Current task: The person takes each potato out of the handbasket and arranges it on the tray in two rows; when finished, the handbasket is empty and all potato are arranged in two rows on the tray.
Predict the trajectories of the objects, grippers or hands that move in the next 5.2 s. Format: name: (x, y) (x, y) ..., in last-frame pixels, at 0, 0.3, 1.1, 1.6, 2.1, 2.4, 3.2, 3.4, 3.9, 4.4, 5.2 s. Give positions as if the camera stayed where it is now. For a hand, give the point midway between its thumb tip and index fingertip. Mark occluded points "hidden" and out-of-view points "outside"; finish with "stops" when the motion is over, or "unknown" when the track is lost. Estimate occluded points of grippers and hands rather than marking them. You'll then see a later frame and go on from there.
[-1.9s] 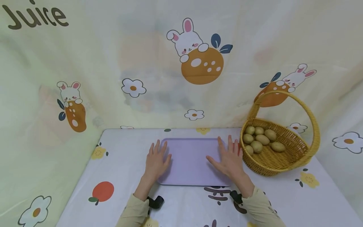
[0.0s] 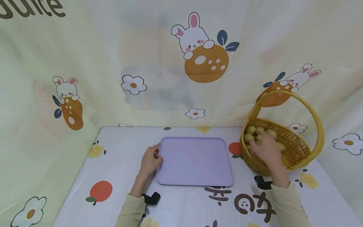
yellow-brown potato: (257, 146) (257, 146) (257, 146) (258, 144) (254, 139) (250, 134) (226, 133) (218, 135) (202, 139) (185, 144) (174, 149)
right hand: (257, 135) (265, 141) (263, 143) (264, 142) (261, 136) (257, 132) (232, 130) (224, 132) (209, 136) (193, 141) (181, 146)

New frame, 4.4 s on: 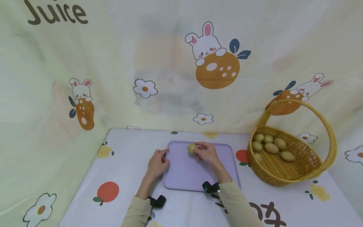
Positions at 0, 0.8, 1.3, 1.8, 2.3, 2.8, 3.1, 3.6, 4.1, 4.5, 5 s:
yellow-brown potato: (192, 149) (181, 153) stops
right hand: (200, 146) (188, 150) (189, 151) (193, 150) (208, 145) (234, 139) (254, 137) (267, 148) (264, 155) (264, 155) (266, 148)

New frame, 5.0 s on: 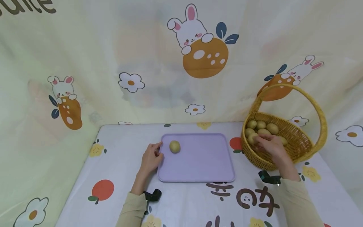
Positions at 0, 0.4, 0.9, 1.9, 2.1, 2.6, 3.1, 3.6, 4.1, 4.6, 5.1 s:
yellow-brown potato: (253, 139) (248, 131) (230, 130) (191, 145) (188, 145) (186, 146) stops
right hand: (258, 136) (254, 127) (236, 126) (197, 141) (195, 142) (192, 142) (191, 142) (193, 142) (198, 140) (210, 134) (230, 125)

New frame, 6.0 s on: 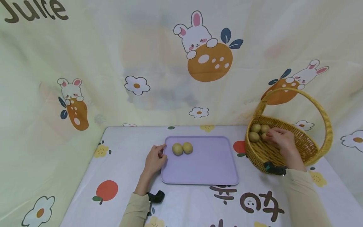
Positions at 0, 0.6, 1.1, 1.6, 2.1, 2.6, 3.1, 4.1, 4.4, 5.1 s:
yellow-brown potato: (284, 145) (284, 145) (282, 144) (282, 144) (280, 143) (280, 142) (273, 137) (249, 131) (239, 131) (218, 138)
right hand: (270, 129) (284, 132) (289, 141) (284, 141) (287, 142) (284, 138) (276, 134) (254, 128) (245, 128) (224, 135)

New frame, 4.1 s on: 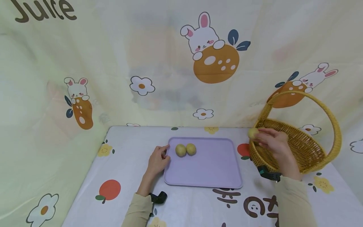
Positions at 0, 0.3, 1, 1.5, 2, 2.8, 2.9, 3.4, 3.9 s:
yellow-brown potato: (254, 134) (244, 133) (222, 140) (209, 148) (201, 149) stops
right hand: (259, 131) (249, 131) (229, 137) (215, 144) (208, 146) (212, 144) (213, 143) (221, 138) (238, 128)

